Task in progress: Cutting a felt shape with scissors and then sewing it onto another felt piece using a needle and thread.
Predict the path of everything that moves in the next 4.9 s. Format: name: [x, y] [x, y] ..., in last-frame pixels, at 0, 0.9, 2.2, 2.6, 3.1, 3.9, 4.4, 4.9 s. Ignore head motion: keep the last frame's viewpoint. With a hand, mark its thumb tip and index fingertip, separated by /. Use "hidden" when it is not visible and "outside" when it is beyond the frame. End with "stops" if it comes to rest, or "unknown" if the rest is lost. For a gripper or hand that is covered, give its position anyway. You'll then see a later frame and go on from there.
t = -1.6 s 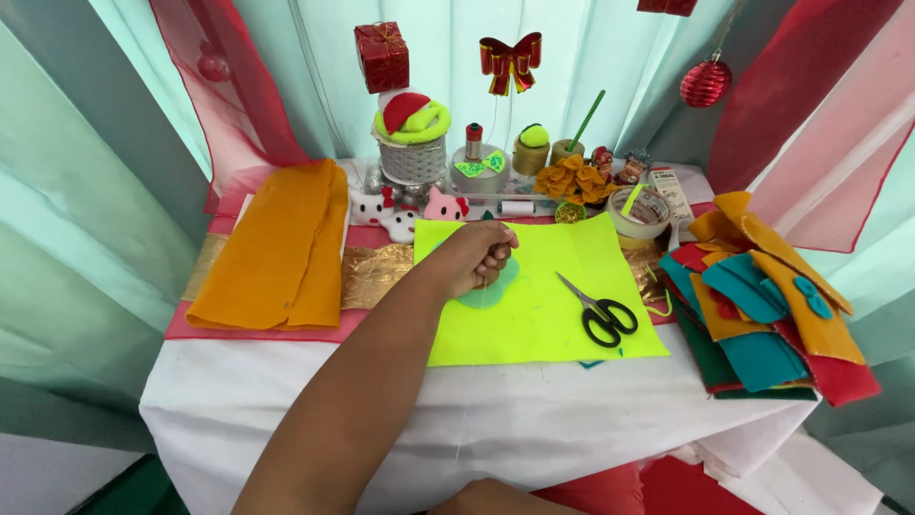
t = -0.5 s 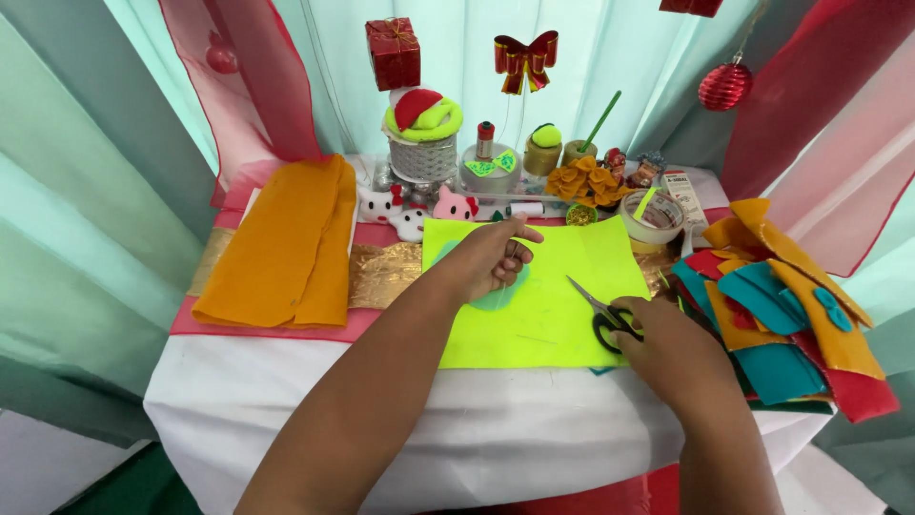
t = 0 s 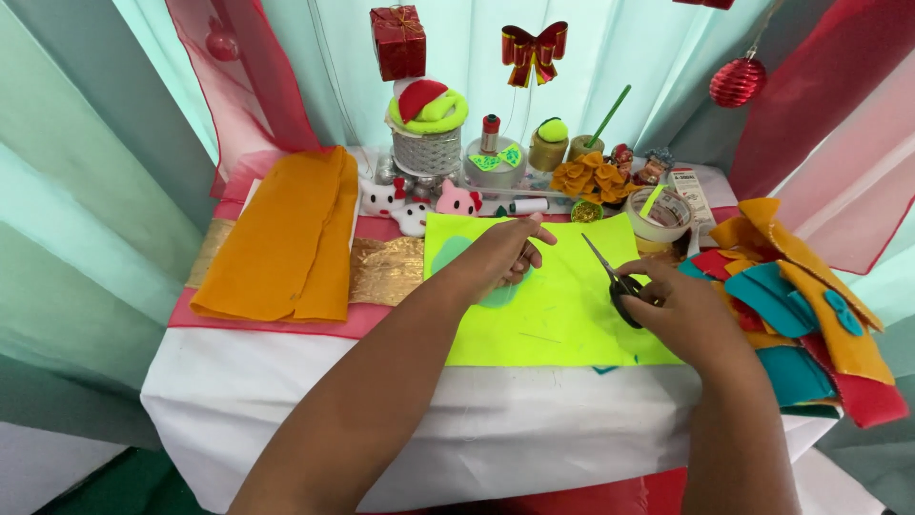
black-handled scissors: [618, 283] [576, 292] hidden [634, 291] stops
left hand: [537, 218]/[553, 240] [543, 218]/[561, 245] [514, 186]/[541, 217] [520, 187]/[542, 213] [510, 185]/[541, 213] [531, 218]/[532, 223] stops
right hand: [630, 302]/[621, 271] [575, 301]/[564, 285] [523, 242]/[520, 224] [524, 235]/[524, 227] [528, 231]/[529, 232] [542, 226]/[544, 225] [533, 233]/[534, 237] [550, 225]/[560, 231]

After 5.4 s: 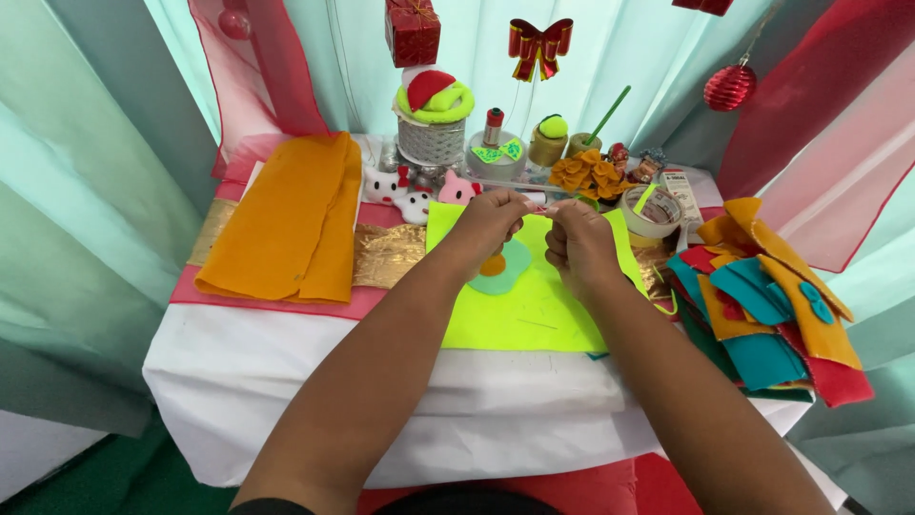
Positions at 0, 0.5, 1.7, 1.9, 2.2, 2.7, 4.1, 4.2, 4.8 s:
right hand: [550, 212]/[554, 215] [547, 209]/[547, 209] [542, 211]/[539, 203] [544, 213]/[541, 205] [548, 212]/[544, 207] [545, 216]/[540, 212] [540, 213]/[536, 210] stops

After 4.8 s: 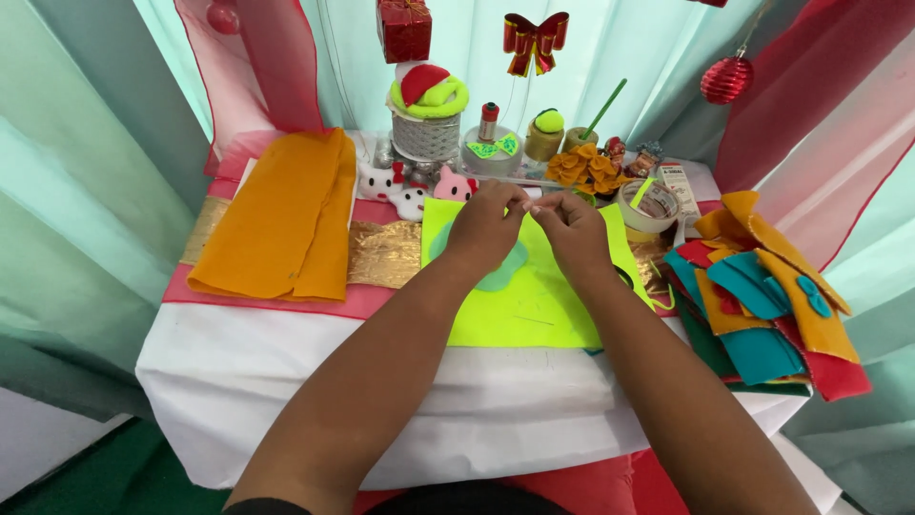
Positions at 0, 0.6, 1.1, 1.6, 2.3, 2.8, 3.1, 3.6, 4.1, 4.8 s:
left hand: [526, 206]/[526, 208] [517, 195]/[520, 198] [495, 183]/[503, 185] [525, 197]/[525, 197] [526, 195]/[538, 222] [518, 190]/[518, 194] [527, 195]/[531, 196] [519, 202]/[527, 205] [529, 210]/[536, 217] [523, 199]/[526, 209]
right hand: [535, 206]/[533, 201] [536, 207]/[534, 201] [551, 226]/[531, 210] [537, 210]/[533, 200] [541, 202]/[539, 202] [551, 202]/[543, 211] [530, 209]/[530, 203] [535, 206]/[534, 205] [539, 214]/[541, 215] [537, 203]/[538, 200]

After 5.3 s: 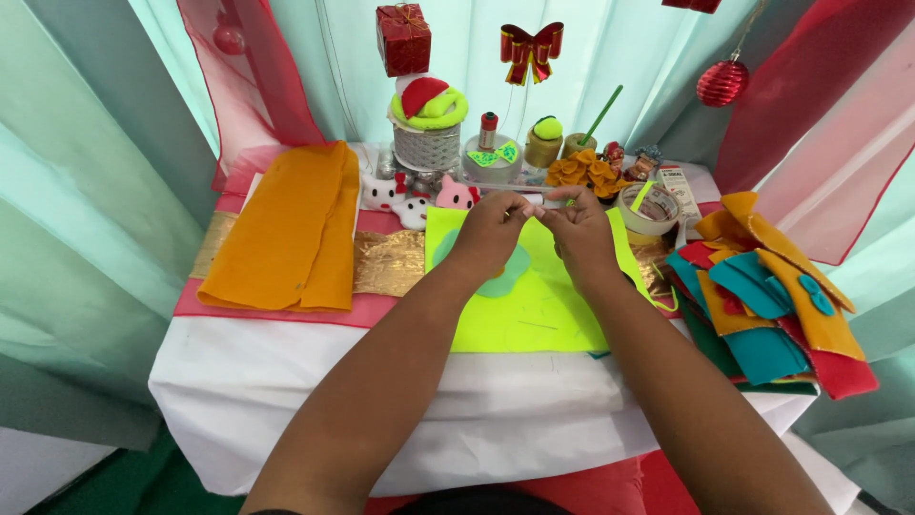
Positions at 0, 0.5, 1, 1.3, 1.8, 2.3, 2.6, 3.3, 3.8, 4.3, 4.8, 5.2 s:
left hand: [529, 206]/[529, 213] [530, 207]/[528, 216] [525, 201]/[528, 209] [528, 210]/[534, 202] [524, 215]/[530, 210] [528, 218]/[525, 219] [528, 224]/[526, 228] [525, 222]/[529, 216] [521, 216]/[520, 214] [516, 211]/[517, 211] [515, 211]/[514, 212] [517, 217]/[513, 225]
right hand: [537, 210]/[547, 198] [540, 211]/[539, 206] [542, 209]/[542, 207] [545, 209]/[541, 209] [539, 210]/[535, 210] [537, 213]/[533, 215] [544, 210]/[541, 213] [546, 208]/[543, 210] [558, 210]/[548, 195] [567, 210]/[557, 191] [568, 214]/[559, 195] [547, 218]/[547, 208]

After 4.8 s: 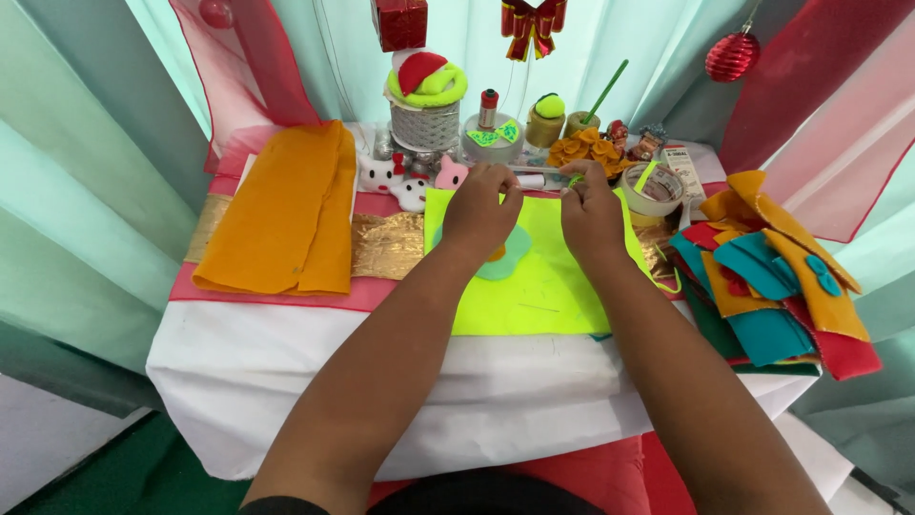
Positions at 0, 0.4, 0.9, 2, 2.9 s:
left hand: [517, 190]/[516, 191] [519, 195]/[515, 204] [524, 187]/[532, 204] [530, 198]/[533, 206] [529, 179]/[532, 190]
right hand: [571, 192]/[562, 173] [549, 197]/[549, 186] [544, 186]/[545, 184] [535, 203]/[538, 206] [542, 187]/[545, 187]

